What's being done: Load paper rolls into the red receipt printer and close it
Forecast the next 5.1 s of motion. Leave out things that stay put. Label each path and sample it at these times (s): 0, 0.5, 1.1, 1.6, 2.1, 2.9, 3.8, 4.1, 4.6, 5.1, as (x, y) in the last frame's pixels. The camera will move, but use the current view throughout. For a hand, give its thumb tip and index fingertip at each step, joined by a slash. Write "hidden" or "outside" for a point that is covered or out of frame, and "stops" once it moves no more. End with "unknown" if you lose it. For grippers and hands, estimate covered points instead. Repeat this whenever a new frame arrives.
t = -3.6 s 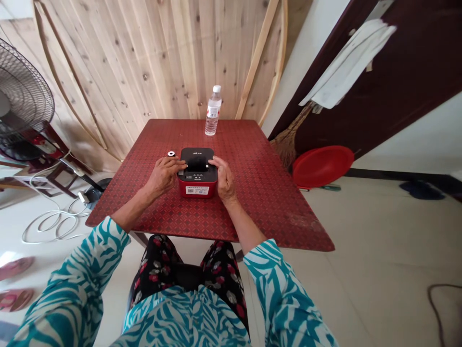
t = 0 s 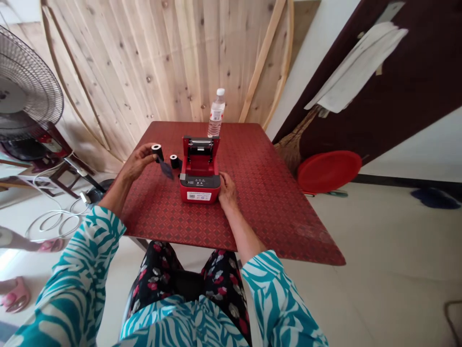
black paper roll with white core: (157, 152) (159, 166) stops
black paper roll with white core: (174, 161) (174, 161) (169, 150) (202, 164) (200, 166) (202, 172) hidden hidden hidden hidden
left hand: (161, 157)/(159, 148) (160, 164)/(161, 155) (169, 153)/(164, 146) (199, 169)/(204, 162) (201, 168)/(204, 172) (196, 180)/(200, 182) (181, 178)/(190, 174) (177, 179)/(187, 173) (177, 171)/(175, 170) (183, 175)/(176, 182)
right hand: (220, 176)/(214, 174) (220, 177)/(214, 174) (219, 176)/(213, 174) (219, 175)/(212, 173) (218, 174)/(212, 172) (223, 164)/(219, 160) (223, 173)/(208, 170) (225, 174)/(210, 169) (225, 172)/(216, 172) (223, 172)/(214, 176)

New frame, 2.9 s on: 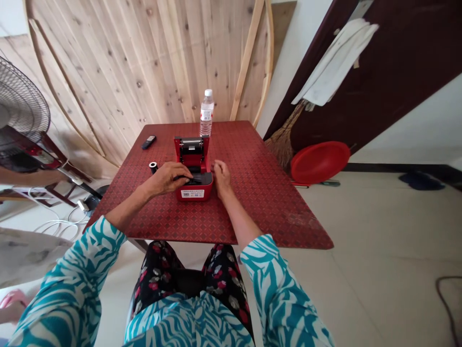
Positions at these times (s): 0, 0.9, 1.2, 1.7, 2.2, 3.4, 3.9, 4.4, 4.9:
black paper roll with white core: (193, 171) hidden hidden hidden hidden (192, 173) (193, 166) (176, 153) (157, 139)
left hand: (189, 179)/(193, 180) (174, 177)/(183, 174) (171, 179)/(181, 172) (171, 172)/(169, 171) (177, 175)/(170, 183) (179, 162)/(180, 162) (185, 167)/(194, 171) unknown
right hand: (215, 162)/(211, 158) (214, 170)/(200, 168) (216, 171)/(202, 167) (217, 169)/(209, 170) (215, 170)/(207, 174) (213, 171)/(206, 173) stops

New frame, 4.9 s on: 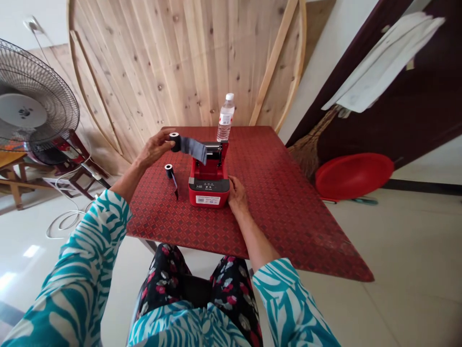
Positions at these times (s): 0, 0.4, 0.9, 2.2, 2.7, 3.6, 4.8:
black paper roll with white core: (170, 171) (170, 171) (170, 171) (208, 170) (207, 170) (206, 170) (207, 178)
black paper roll with white core: (175, 142) (176, 159) hidden (175, 159) stops
left hand: (179, 146)/(177, 135) (175, 163)/(175, 156) unknown
right hand: (228, 179)/(221, 178) (228, 179)/(221, 179) (228, 179)/(221, 178) (226, 179)/(220, 177) (226, 179)/(220, 177) (212, 163)/(213, 168) (236, 155)/(225, 153)

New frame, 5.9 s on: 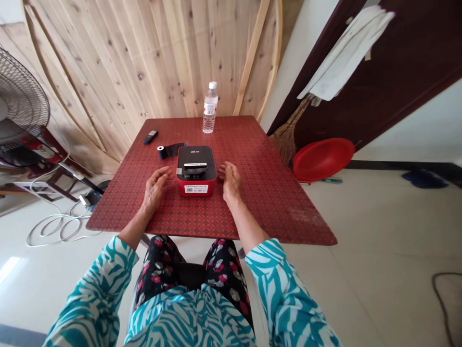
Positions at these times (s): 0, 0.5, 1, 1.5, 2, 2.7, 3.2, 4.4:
black paper roll with white core: (195, 168) (195, 168) (195, 168) (195, 168) (195, 168) (195, 164) (198, 159) (158, 162)
left hand: (167, 174)/(170, 168) (178, 169)/(180, 172) (179, 170)/(177, 171) (179, 171)/(176, 169) (184, 159)/(182, 158) (194, 167)/(199, 166) (196, 163)/(201, 155) (163, 155)/(161, 154)
right hand: (229, 164)/(224, 161) (216, 170)/(210, 169) stops

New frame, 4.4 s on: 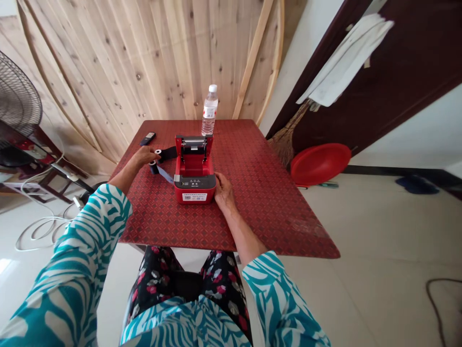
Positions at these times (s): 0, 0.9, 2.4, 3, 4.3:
black paper roll with white core: (158, 155) (178, 160) (194, 173) stops
left hand: (159, 159)/(157, 158) (180, 161)/(183, 157) (193, 177)/(196, 175) (193, 187)/(194, 181) (171, 178)/(171, 179)
right hand: (214, 176)/(207, 175) (214, 176)/(206, 173) (214, 176)/(207, 174) (220, 142)/(209, 140) (219, 171)/(210, 171)

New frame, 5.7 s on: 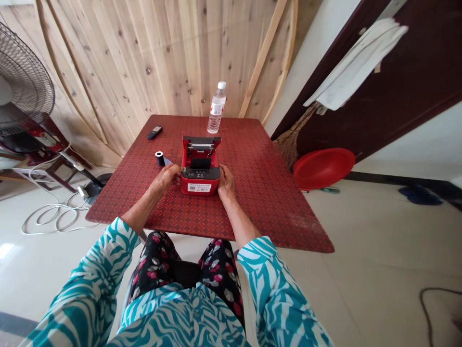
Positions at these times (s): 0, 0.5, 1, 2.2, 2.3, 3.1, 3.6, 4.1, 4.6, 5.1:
black paper roll with white core: (160, 158) (160, 158) (160, 158) (160, 158) (160, 158) (157, 142) (198, 159) (199, 165) (201, 164) hidden
black paper roll with white core: (200, 164) (200, 164) (199, 160) (171, 153) (169, 153) (170, 151) stops
left hand: (183, 169)/(180, 171) (191, 158)/(196, 157) (196, 160)/(201, 162) unknown
right hand: (220, 168)/(213, 167) (219, 167)/(212, 166) (218, 168)/(212, 165) (219, 168)/(212, 167) (219, 168)/(212, 167) (219, 167)/(212, 166) (218, 168)/(211, 166) (218, 167)/(212, 166) (225, 128)/(218, 126) (226, 157)/(212, 160)

